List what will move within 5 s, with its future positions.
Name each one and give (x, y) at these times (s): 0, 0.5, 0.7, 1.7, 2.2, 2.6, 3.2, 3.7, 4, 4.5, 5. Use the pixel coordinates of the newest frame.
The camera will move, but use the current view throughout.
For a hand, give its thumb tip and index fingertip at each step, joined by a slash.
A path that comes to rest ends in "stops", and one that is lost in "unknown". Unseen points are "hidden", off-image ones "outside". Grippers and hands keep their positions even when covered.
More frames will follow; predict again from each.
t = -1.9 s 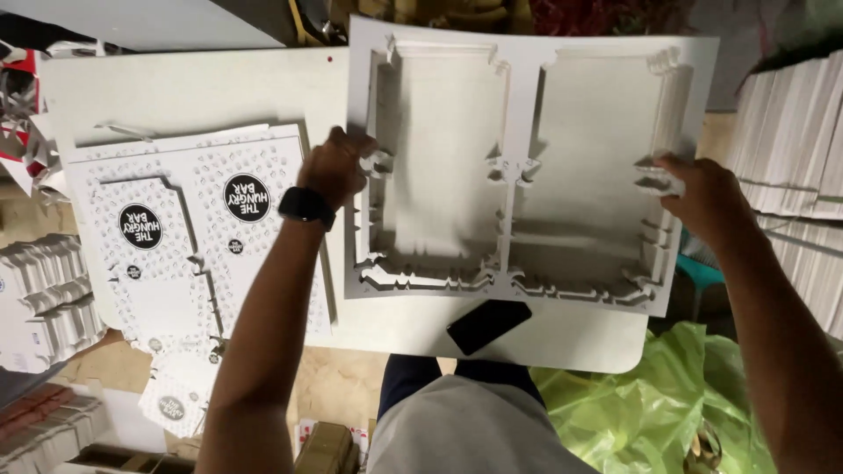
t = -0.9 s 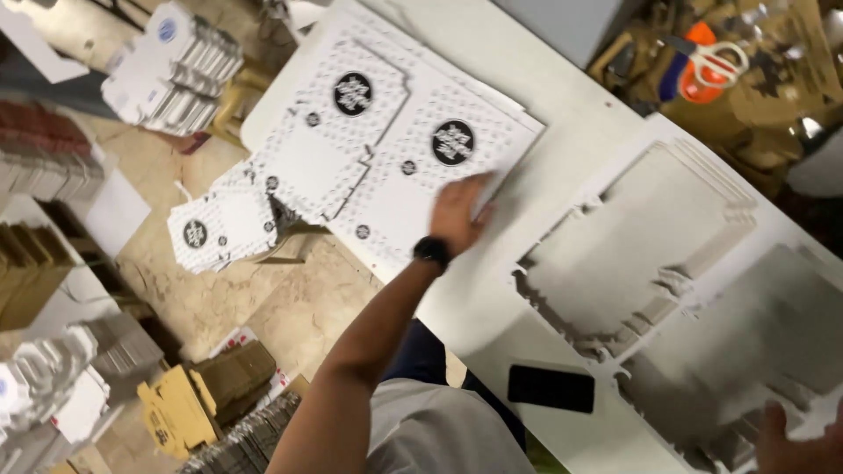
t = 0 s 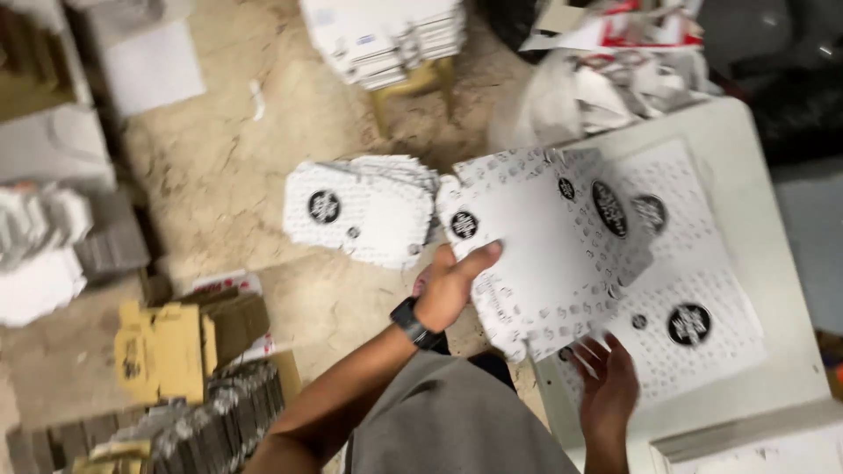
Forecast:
bunch of printed die-cut box blanks: (547, 244) (379, 231) (365, 217) stops
batch of printed Hungry Bar sheets: (659, 283) (659, 283) (659, 283) (624, 279) (633, 283) (634, 282) (630, 282) (631, 278) (625, 284) (625, 285) (647, 315)
left hand: (499, 250)/(507, 236) (353, 383)/(353, 373) (331, 392)/(329, 383) (491, 239)/(505, 202) (502, 230)/(506, 206) (522, 236)/(509, 211) (530, 207)/(526, 191) (515, 210)/(512, 198) (518, 211)/(510, 199) (551, 215)/(530, 201) (598, 302)/(588, 277)
right hand: (620, 357)/(606, 346) (393, 236)/(396, 225) (382, 207)/(383, 196) (564, 414)/(619, 409) (580, 420)/(617, 407) (614, 422)/(615, 430) (613, 412)/(615, 413) (611, 410)/(617, 416) (599, 409)/(601, 421) (594, 409)/(597, 420) (618, 436)/(595, 437)

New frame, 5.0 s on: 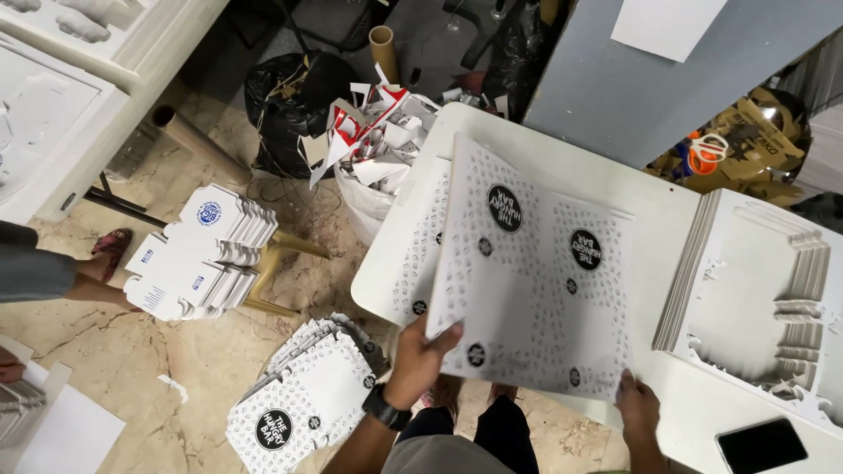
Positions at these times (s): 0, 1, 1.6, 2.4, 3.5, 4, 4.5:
batch of printed Hungry Bar sheets: (533, 276) (490, 281) (490, 283) (481, 280) (486, 275) (496, 267) (497, 270)
left hand: (460, 326)/(451, 307) (437, 370)/(428, 362) (494, 376)/(484, 388) (496, 393)/(491, 410) (525, 414)/(575, 365) (523, 400)/(569, 364) (531, 414)/(570, 364)
right hand: (625, 371)/(618, 387) (530, 428)/(569, 410) (494, 387)/(527, 393) (504, 381)/(512, 383) (551, 423)/(511, 436) (539, 416)/(508, 433) (541, 410)/(517, 427)

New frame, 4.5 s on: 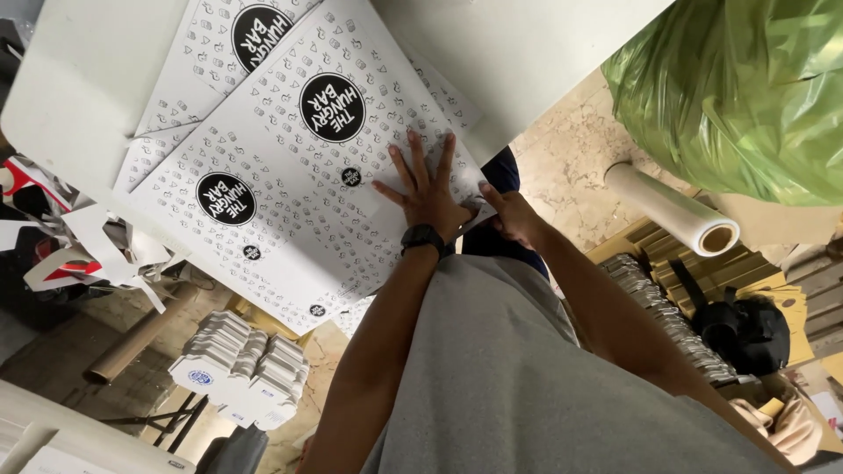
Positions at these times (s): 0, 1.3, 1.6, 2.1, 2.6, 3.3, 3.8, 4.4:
batch of printed Hungry Bar sheets: (296, 178) (307, 185) (304, 182) (304, 184) (306, 184) (307, 185) (303, 196) (291, 189)
left hand: (478, 209)/(446, 137) (450, 205)/(452, 134) (451, 203)/(447, 135) (462, 212)/(446, 134) (459, 196)/(448, 134) (470, 200)/(446, 126) (384, 137)/(345, 119) (361, 55)/(275, 79)
right hand: (483, 186)/(486, 219) (479, 207)/(503, 232) (476, 209)/(506, 235) (488, 205)/(502, 236) (469, 192)/(498, 216) (479, 193)/(507, 195) (385, 73)/(415, 50) (379, 74)/(401, 78)

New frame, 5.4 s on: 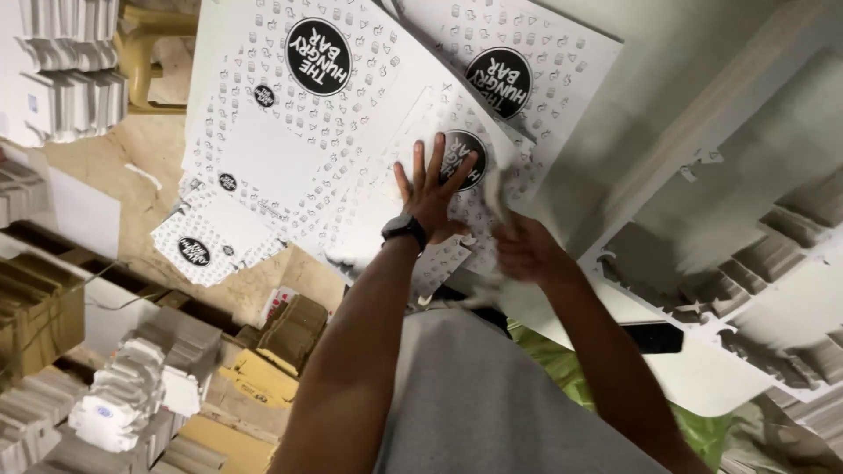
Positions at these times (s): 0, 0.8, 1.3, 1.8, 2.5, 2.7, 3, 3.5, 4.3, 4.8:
batch of printed Hungry Bar sheets: (362, 151) (357, 154) (347, 148) (327, 138) (183, 121) (299, 140) (367, 135) (363, 144) (352, 161) (355, 175)
bunch of printed die-cut box blanks: hidden (417, 204) (417, 204) (416, 201) (410, 180) (420, 203) (440, 197) (440, 196) (430, 201) (438, 197)
left hand: (468, 231)/(475, 153) (432, 117)/(450, 47) (441, 113)/(435, 73) (400, 117)/(396, 112) (211, 210)/(191, 206) (352, 110)/(319, 128) (351, 130)/(334, 108) (348, 252)/(342, 238) (312, 252)/(312, 241) (324, 254)/(320, 243)
right hand: (514, 202)/(508, 233) (497, 201)/(491, 213) (499, 222)/(494, 220) (369, 169)/(378, 198) (388, 184)/(389, 183) (368, 178)/(389, 202) (394, 175)/(394, 188) (329, 246)/(355, 267) (329, 252)/(346, 270) (337, 231)/(355, 252)

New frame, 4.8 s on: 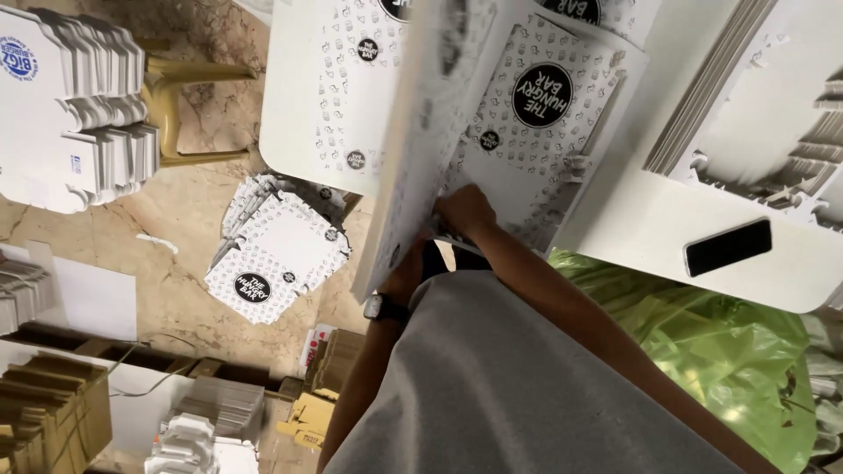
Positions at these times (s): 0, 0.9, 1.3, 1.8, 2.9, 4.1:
batch of printed Hungry Bar sheets: (441, 138) (446, 108) (456, 91) (506, 106) (435, 160) (435, 67)
bunch of printed die-cut box blanks: (524, 142) (524, 145) (508, 145) (507, 147) (572, 288) (262, 256)
left hand: (427, 222)/(407, 222) (388, 200)/(383, 201) (480, 262)/(486, 238) (494, 242)/(470, 244) (388, 301)/(391, 296) (359, 149)/(358, 166)
right hand: (426, 203)/(446, 221) (533, 202)/(539, 205) (514, 251)/(528, 252) (524, 245)/(511, 249) (788, 263)/(801, 224) (379, 122)/(381, 116)

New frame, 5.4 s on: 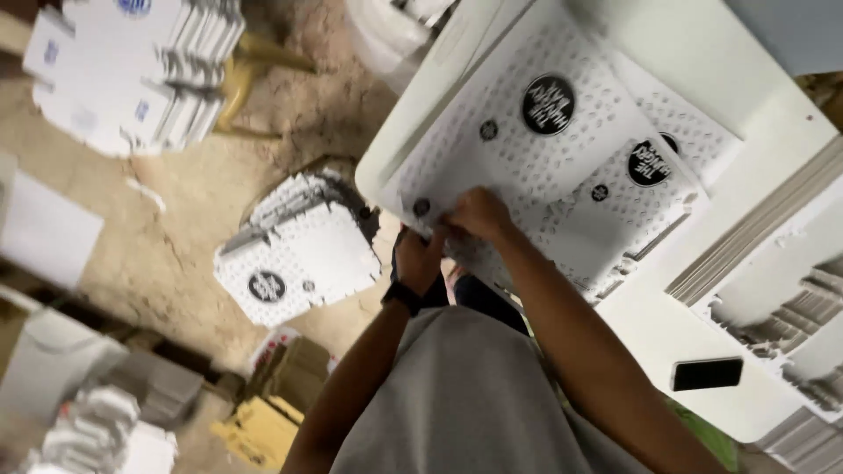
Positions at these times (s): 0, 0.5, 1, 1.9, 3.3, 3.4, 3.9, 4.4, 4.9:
batch of printed Hungry Bar sheets: (547, 171) (575, 186) (577, 190) (578, 192) (575, 191) (578, 192) (575, 188) (574, 188) (581, 204)
left hand: (444, 232)/(437, 248) (431, 211)/(410, 205) (448, 200)/(421, 203) (441, 195)/(420, 197) (437, 247)/(415, 243) (433, 244)/(412, 244) (427, 244)/(410, 249) (426, 229)/(407, 244) (429, 228)/(405, 242)
right hand: (449, 212)/(457, 221) (476, 223)/(480, 243) (429, 220)/(444, 237) (433, 210)/(444, 227) (420, 242)/(446, 256) (418, 244)/(447, 258) (435, 239)/(449, 246) (441, 236)/(448, 244) (455, 211)/(461, 226)

